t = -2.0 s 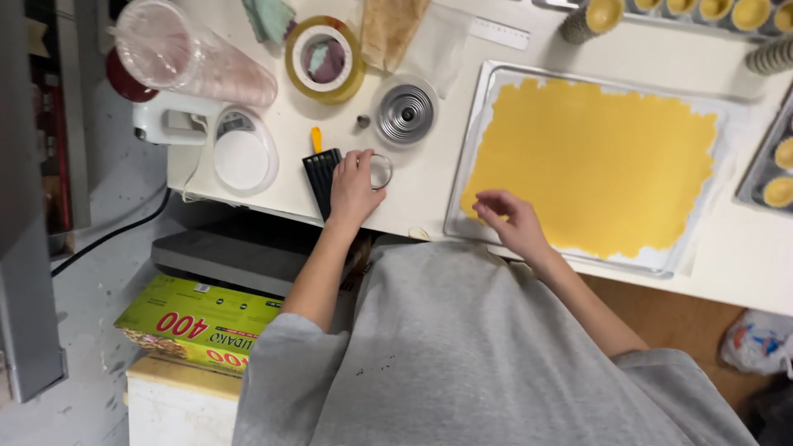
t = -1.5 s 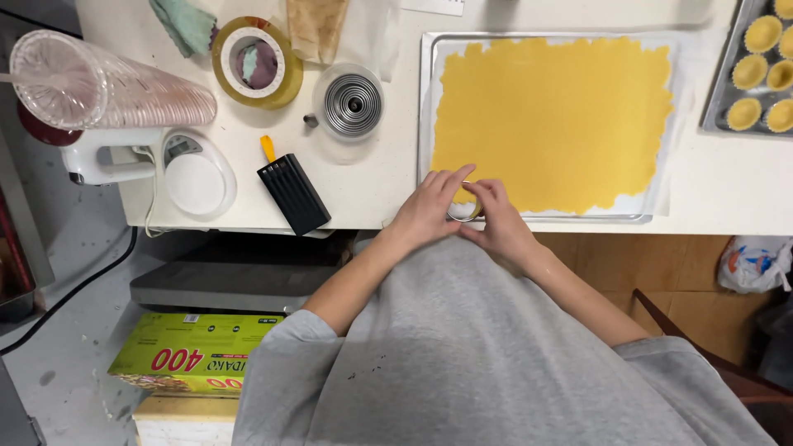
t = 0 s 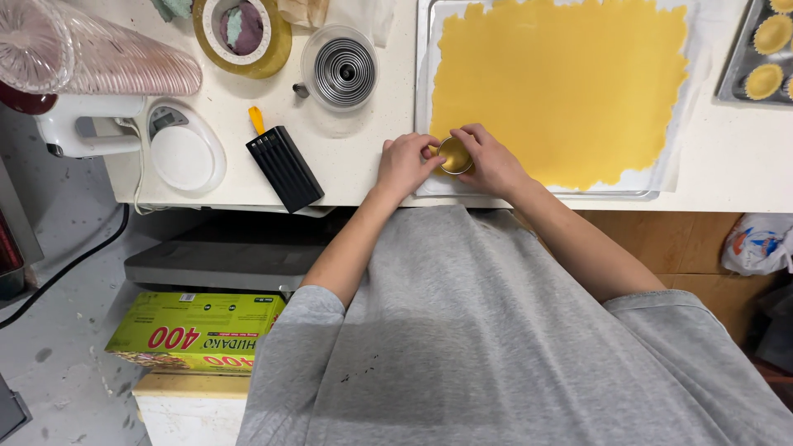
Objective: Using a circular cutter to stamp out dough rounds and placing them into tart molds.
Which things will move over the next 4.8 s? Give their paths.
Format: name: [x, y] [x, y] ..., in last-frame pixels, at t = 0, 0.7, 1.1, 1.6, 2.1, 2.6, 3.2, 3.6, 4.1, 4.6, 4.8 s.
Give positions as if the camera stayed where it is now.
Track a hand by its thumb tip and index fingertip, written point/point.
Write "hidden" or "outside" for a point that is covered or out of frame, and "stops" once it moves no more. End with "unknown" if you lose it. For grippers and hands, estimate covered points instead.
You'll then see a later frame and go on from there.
left hand: [442, 161]/[437, 149] [445, 172]/[448, 137] [446, 171]/[448, 137] [441, 166]/[447, 134] [440, 162]/[450, 133] [437, 179]/[440, 121] [442, 188]/[433, 119] stops

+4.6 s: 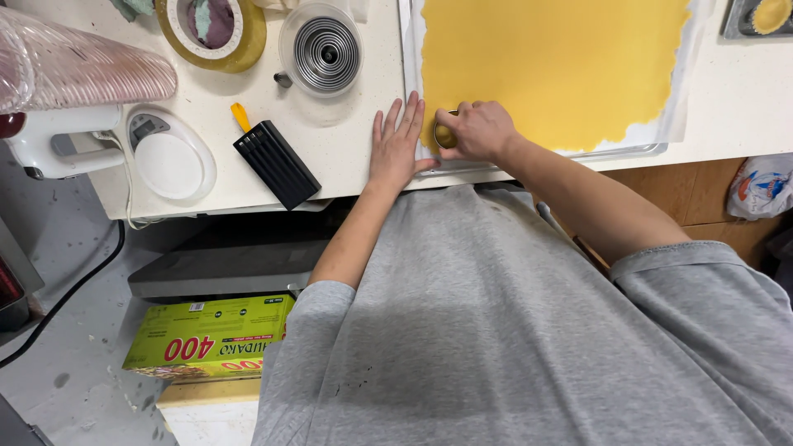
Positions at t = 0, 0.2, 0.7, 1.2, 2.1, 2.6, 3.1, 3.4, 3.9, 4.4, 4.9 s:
round metal dough cutter: [447, 131] [448, 132] [447, 132] [447, 132] [447, 132] [448, 131] [455, 129] [476, 119] [524, 116] [525, 115] [516, 114]
left hand: [436, 170]/[419, 101] [436, 171]/[420, 101] [436, 169]/[420, 100] [435, 171]/[419, 102] [436, 169]/[420, 99] [435, 168]/[418, 97] [437, 168]/[418, 97] [437, 169]/[419, 97] [444, 141]/[428, 94] [440, 131]/[437, 125] [430, 122]/[424, 120]
right hand: [442, 154]/[448, 121] [445, 156]/[446, 121] [443, 153]/[446, 119] [438, 154]/[446, 116] [439, 158]/[445, 121] [438, 153]/[450, 115] [450, 149]/[460, 109] [463, 142]/[478, 101] [524, 111]/[525, 100] [523, 114]/[527, 103] [516, 114]/[523, 99]

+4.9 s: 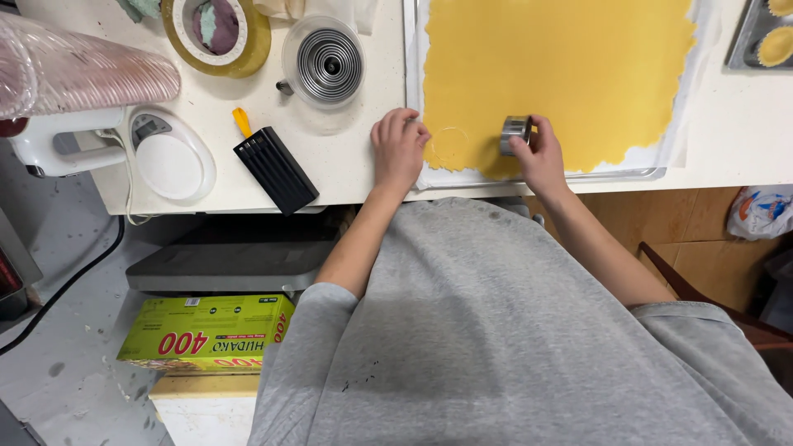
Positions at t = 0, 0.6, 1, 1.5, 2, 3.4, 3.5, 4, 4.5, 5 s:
round metal dough cutter: [515, 135] [448, 104] [446, 100] [443, 101] hidden hidden hidden hidden hidden [445, 91]
left hand: [430, 140]/[424, 138] [433, 105]/[432, 85] [433, 106]/[437, 77] [433, 124]/[440, 79] [510, 88]/[495, 30] [511, 90]/[508, 22] [512, 89]/[506, 20] [511, 98]/[511, 25] [514, 105]/[513, 32] [443, 88]/[425, 44]
right hand: [515, 136]/[523, 121] [441, 129]/[454, 80] [454, 131]/[454, 77] [453, 130]/[452, 80] [525, 117]/[544, 80] [515, 88]/[509, 39] [521, 93]/[512, 42] [519, 83]/[514, 21] [518, 93]/[509, 29] [540, 125]/[551, 104]

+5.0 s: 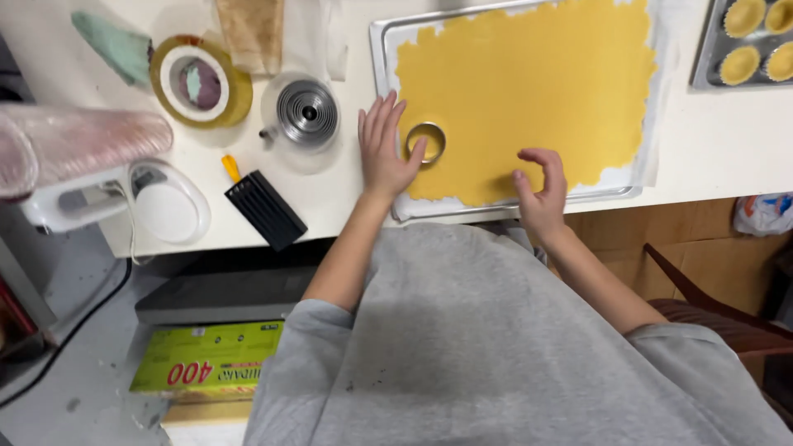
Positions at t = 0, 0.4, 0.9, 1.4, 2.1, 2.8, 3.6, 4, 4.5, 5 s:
round metal dough cutter: [425, 142] [438, 145] [430, 142] [431, 142] [433, 149] [433, 143] [476, 129] [441, 158] [436, 174] [433, 172]
yellow dough round: [426, 146] [426, 146] [426, 146] [426, 146] [426, 146] [426, 146] [435, 157] [440, 162] [433, 178] [431, 175]
left hand: [423, 139]/[403, 102] [412, 134]/[402, 102] [425, 172]/[414, 110] [424, 175]/[414, 109] [424, 177]/[414, 112] [422, 174]/[412, 110] [419, 156]/[412, 112] [406, 135]/[440, 135] [418, 143]/[448, 146] [416, 143]/[447, 146]
right hand: [515, 172]/[525, 153] [431, 159]/[442, 112] [428, 157]/[442, 119] [423, 153]/[443, 125] [431, 169]/[433, 134] [424, 162]/[442, 124] [463, 146]/[478, 115] [431, 182]/[443, 130] [423, 205]/[434, 167] [428, 201]/[430, 176]

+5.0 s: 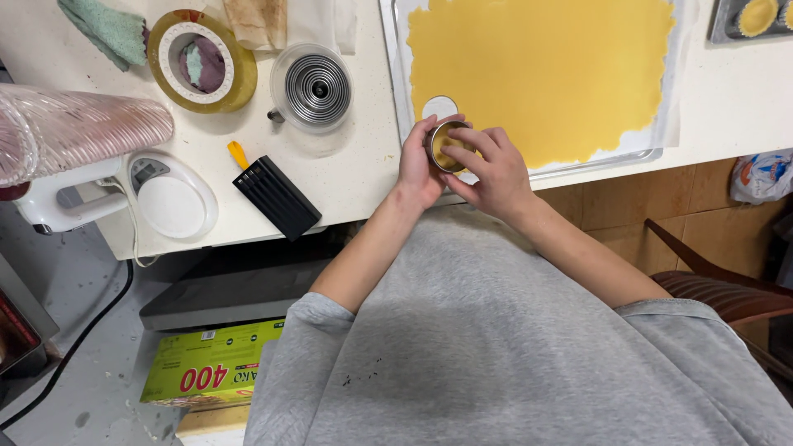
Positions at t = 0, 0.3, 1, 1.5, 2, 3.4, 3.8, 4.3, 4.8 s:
round metal dough cutter: [450, 146] [453, 152] [458, 145] [457, 145] [454, 143] [541, 137] [539, 169] [579, 182] [640, 185]
yellow dough round: [447, 150] [451, 154] [452, 148] [450, 149] [450, 145] [459, 144] [478, 146] [556, 148] [614, 155]
left hand: [429, 118]/[462, 118] [429, 119]/[463, 118] [437, 116]/[470, 117] [439, 117]/[468, 118] [434, 115]/[465, 112] [462, 124]/[478, 114] [481, 130]/[485, 123] [563, 141]/[562, 130] [632, 154]/[618, 132]
right hand: [447, 177]/[449, 149] [442, 179]/[459, 128] [447, 173]/[445, 145] [447, 172]/[446, 148] [458, 171]/[457, 158] [531, 149]/[541, 140] [534, 159]/[544, 142] [572, 164]/[566, 166] [628, 170]/[626, 178]

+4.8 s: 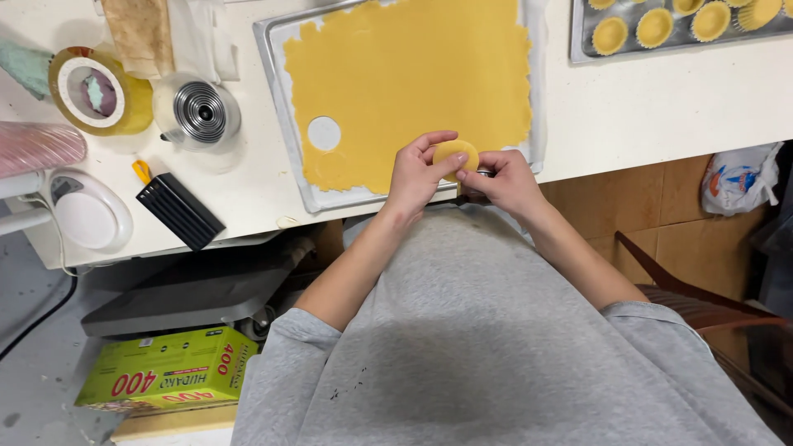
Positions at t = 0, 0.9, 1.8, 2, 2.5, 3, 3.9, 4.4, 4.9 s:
round metal dough cutter: [475, 186] [504, 176] [495, 177] [495, 178] [449, 184] [403, 191] [313, 149] [351, 168] [410, 174]
yellow dough round: [455, 159] [475, 156] [461, 152] [449, 147] [319, 147] [312, 146] [266, 163] [290, 140] [271, 145]
left hand: [462, 157]/[457, 137] [477, 150]/[472, 132] [459, 147]/[457, 131] [441, 141]/[444, 129] [303, 151]/[303, 143] [300, 145]/[304, 137] [258, 157]/[264, 149] [278, 135]/[282, 128] [260, 142]/[264, 135]
right hand: [460, 172]/[463, 180] [495, 152]/[489, 159] [486, 150]/[478, 159] [485, 152]/[475, 158] [434, 161]/[430, 167] [386, 165]/[387, 170] [299, 142]/[308, 129] [332, 149]/[340, 146] [304, 135]/[312, 131]

